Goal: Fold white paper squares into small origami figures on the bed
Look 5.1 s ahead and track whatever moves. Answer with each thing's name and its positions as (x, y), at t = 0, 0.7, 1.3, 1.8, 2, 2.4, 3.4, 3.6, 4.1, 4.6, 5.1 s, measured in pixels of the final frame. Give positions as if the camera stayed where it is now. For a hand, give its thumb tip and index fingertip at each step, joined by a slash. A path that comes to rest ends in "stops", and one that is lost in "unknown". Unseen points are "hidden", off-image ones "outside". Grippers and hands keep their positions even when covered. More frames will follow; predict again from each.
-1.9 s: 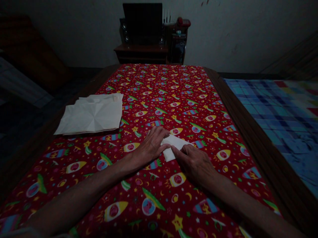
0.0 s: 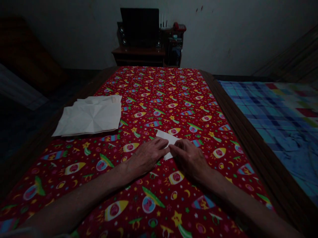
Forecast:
small folded white origami paper: (171, 143) (171, 144) (171, 144) (171, 145) (170, 145) (169, 145) (171, 151) (165, 152) stops
left hand: (162, 154)/(173, 150) (148, 165)/(165, 162) (166, 173)/(174, 155) (165, 171)/(173, 156) (166, 171)/(173, 155) (165, 166)/(170, 151) (160, 156)/(170, 151) (158, 153)/(167, 151) (161, 171)/(168, 155) (157, 162)/(164, 158) (157, 156)/(159, 157)
right hand: (175, 151)/(172, 149) (177, 152)/(171, 148) (180, 161)/(171, 150) (195, 162)/(187, 152) (187, 163)/(178, 150) (183, 160)/(179, 151) (179, 162)/(177, 167) (184, 145)/(180, 144) (181, 160)/(175, 157) (177, 161)/(171, 158) (172, 157)/(171, 157)

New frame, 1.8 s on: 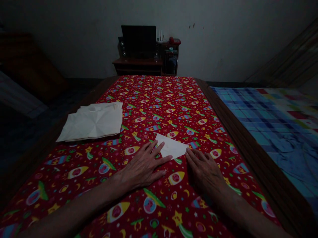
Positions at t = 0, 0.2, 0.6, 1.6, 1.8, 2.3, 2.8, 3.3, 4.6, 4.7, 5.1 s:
small folded white origami paper: (170, 147) (170, 147) (169, 147) (171, 153) (164, 154) stops
left hand: (165, 172)/(172, 158) (166, 172)/(172, 157) (165, 168)/(170, 154) (160, 158)/(169, 153) (158, 156)/(166, 154) (161, 173)/(168, 157) (157, 164)/(163, 160) (157, 158)/(159, 159) (162, 173)/(169, 157) (162, 174)/(168, 157) (151, 174)/(158, 158)
right hand: (193, 163)/(185, 154) (185, 165)/(177, 152) (182, 161)/(178, 153) (178, 163)/(176, 168) (182, 147)/(178, 146) (180, 161)/(174, 159) (177, 163)/(171, 160) (172, 159)/(170, 160) (176, 154)/(173, 149) (174, 163)/(166, 153) (179, 176)/(173, 160)

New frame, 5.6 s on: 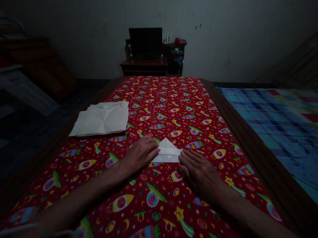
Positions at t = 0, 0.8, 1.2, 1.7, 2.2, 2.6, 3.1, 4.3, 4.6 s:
small folded white origami paper: (166, 153) (171, 152) (177, 141) (165, 148) (167, 147) (167, 145) stops
left hand: (159, 152)/(160, 148) (168, 149)/(163, 150) (175, 146)/(175, 140) (161, 144)/(166, 136) (166, 160)/(170, 148) (162, 155)/(164, 154) (158, 147)/(153, 150) (159, 155)/(168, 148) (159, 156)/(169, 149)
right hand: (182, 167)/(178, 159) (182, 152)/(181, 148) (182, 149)/(182, 152) (179, 152)/(176, 149) (176, 158)/(171, 151) (180, 154)/(176, 152) (179, 146)/(182, 149) (178, 143)/(184, 148) (177, 143)/(184, 148)

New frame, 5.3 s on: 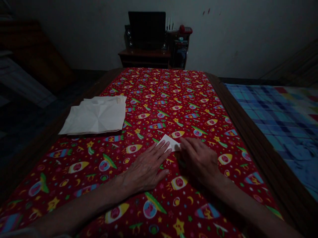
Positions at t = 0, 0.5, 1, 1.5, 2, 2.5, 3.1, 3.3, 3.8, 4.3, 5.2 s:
left hand: (167, 170)/(172, 151) (158, 169)/(163, 152) (153, 171)/(159, 154) (167, 154)/(166, 154) (167, 153)/(164, 153) (163, 151)/(162, 152) (167, 151)/(165, 150) (167, 152)/(165, 149) (167, 149)/(166, 146) (165, 147)/(167, 148) (161, 139)/(161, 143)
right hand: (181, 150)/(179, 143) (184, 168)/(180, 151) (173, 170)/(169, 153) (184, 163)/(177, 151) (189, 161)/(181, 149) (189, 151)/(185, 146) (183, 142)/(182, 149) (182, 138)/(181, 147) (183, 136)/(181, 146) (172, 145)/(171, 148) (180, 141)/(181, 146)

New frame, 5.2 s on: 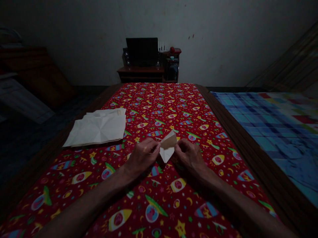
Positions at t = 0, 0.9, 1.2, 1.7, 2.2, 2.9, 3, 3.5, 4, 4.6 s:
small folded white origami paper: (168, 147) (166, 153) (165, 152) (165, 153) (166, 154) (166, 156) (166, 156) (168, 153) (168, 153) (170, 158)
left hand: (159, 145)/(159, 149) (158, 151)/(163, 147) (158, 153)/(164, 147) (158, 157)/(164, 153) (163, 162)/(164, 157) (161, 160)/(164, 159) (163, 163)/(166, 161) (162, 156)/(168, 153) (165, 148)/(165, 153) (166, 151)/(165, 156)
right hand: (177, 146)/(177, 150) (175, 154)/(171, 150) (175, 155)/(171, 151) (171, 159)/(167, 154) (174, 157)/(169, 153) (172, 162)/(167, 159) (173, 161)/(168, 159) (173, 161)/(169, 153) (174, 149)/(173, 156) (174, 152)/(173, 157)

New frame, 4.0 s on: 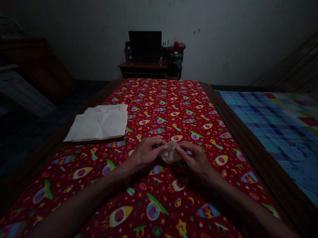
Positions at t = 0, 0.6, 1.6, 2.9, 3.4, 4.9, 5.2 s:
left hand: (168, 146)/(168, 151) (168, 149)/(167, 154) (163, 153)/(165, 152) (167, 159)/(170, 155) (167, 166)/(173, 155) (163, 160)/(166, 156) (162, 158)/(166, 155)
right hand: (177, 148)/(175, 154) (177, 150)/(176, 155) (175, 153)/(174, 150) (175, 157)/(174, 157) (179, 164)/(170, 153) (177, 161)/(171, 158) (176, 160)/(171, 157)

